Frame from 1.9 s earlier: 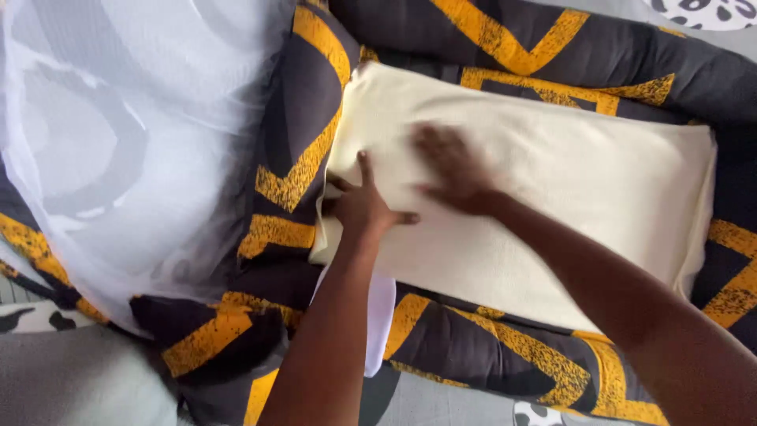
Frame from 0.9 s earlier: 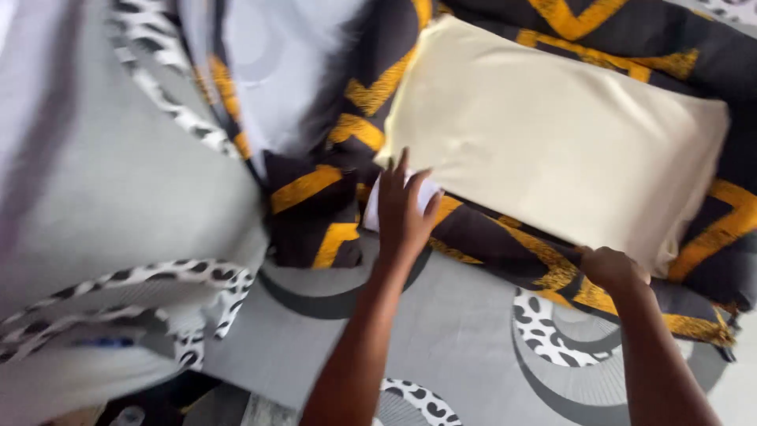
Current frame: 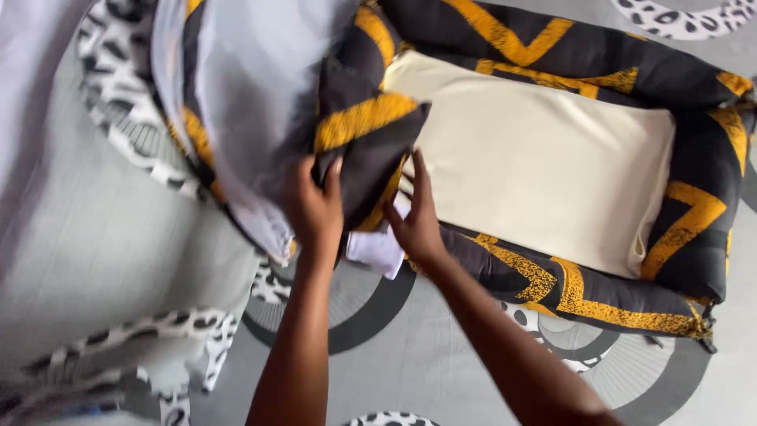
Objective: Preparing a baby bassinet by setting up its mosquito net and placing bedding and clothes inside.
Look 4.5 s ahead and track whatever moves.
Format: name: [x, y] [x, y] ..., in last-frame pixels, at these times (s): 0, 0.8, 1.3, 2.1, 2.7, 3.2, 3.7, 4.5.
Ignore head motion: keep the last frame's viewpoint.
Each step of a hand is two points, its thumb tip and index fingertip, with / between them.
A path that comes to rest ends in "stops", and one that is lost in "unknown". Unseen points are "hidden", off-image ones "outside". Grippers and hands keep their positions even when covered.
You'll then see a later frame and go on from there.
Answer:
small black and orange patterned pillow: [367, 154] [279, 125] [279, 125] [279, 125] [279, 125] [279, 125] hidden hidden
left hand: [337, 161]/[317, 163] [364, 246]/[347, 247] outside unknown
right hand: [382, 206]/[418, 151] [459, 362]/[484, 299] outside unknown

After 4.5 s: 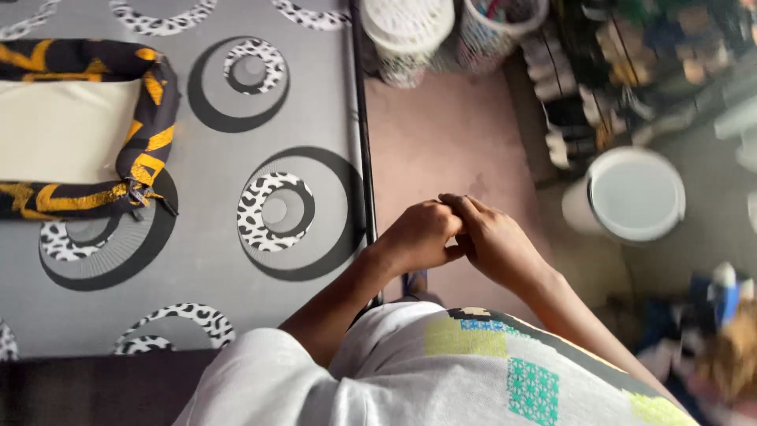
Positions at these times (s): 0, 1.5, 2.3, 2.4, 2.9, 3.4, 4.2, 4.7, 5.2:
left hand: [467, 249]/[460, 239] [440, 19]/[430, 14] outside outside outside outside outside outside outside
right hand: [458, 242]/[443, 201] [429, 17]/[398, 16] outside outside outside outside outside outside outside

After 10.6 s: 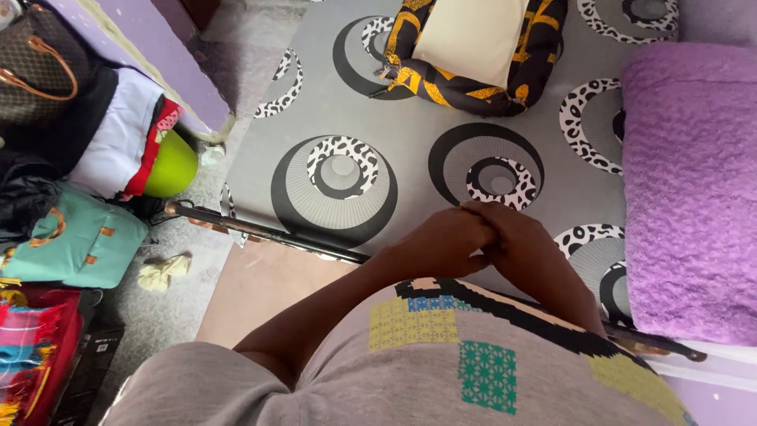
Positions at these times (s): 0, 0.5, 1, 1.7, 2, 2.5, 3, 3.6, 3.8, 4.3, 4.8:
left hand: [489, 263]/[493, 250] [486, 261]/[492, 252] [480, 257]/[483, 250] [478, 258]/[479, 249] [479, 257]/[481, 248] [481, 258]/[486, 248] [482, 258]/[483, 248] [482, 260]/[485, 253] [486, 258]/[484, 251] [475, 236]/[475, 232] [445, 229]/[446, 225]
right hand: [477, 245]/[464, 207] [478, 240]/[464, 203] [472, 239]/[462, 200] [470, 240]/[464, 201] [472, 239]/[464, 200] [480, 239]/[470, 202] [476, 241]/[469, 203] [475, 247]/[468, 205] [475, 247]/[469, 204] [456, 228]/[467, 183] [436, 215]/[450, 178]

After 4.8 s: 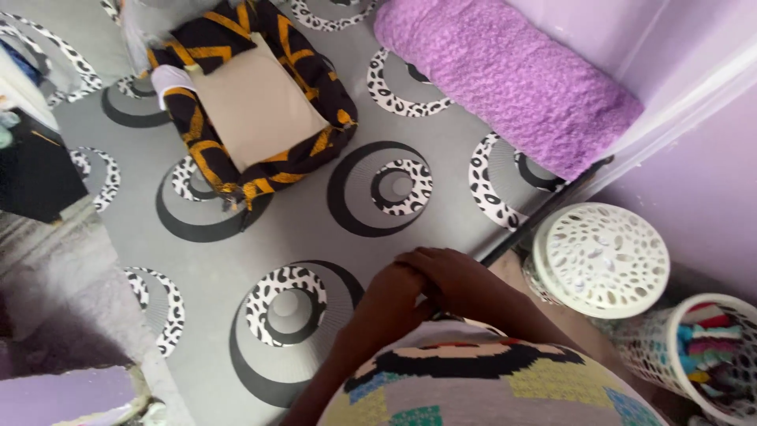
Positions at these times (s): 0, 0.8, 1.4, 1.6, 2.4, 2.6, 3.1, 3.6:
left hand: [438, 302]/[434, 295] [433, 312]/[428, 303] [479, 298]/[474, 292] [489, 294]/[486, 291] [497, 309]/[493, 308] [499, 333]/[495, 323] [527, 366]/[522, 359] [560, 257]/[556, 250]
right hand: [421, 299]/[399, 261] [418, 306]/[388, 277] [464, 303]/[424, 281] [475, 303]/[432, 286] [481, 310]/[440, 298] [481, 328]/[444, 314] [505, 356]/[465, 337] [551, 245]/[516, 224]

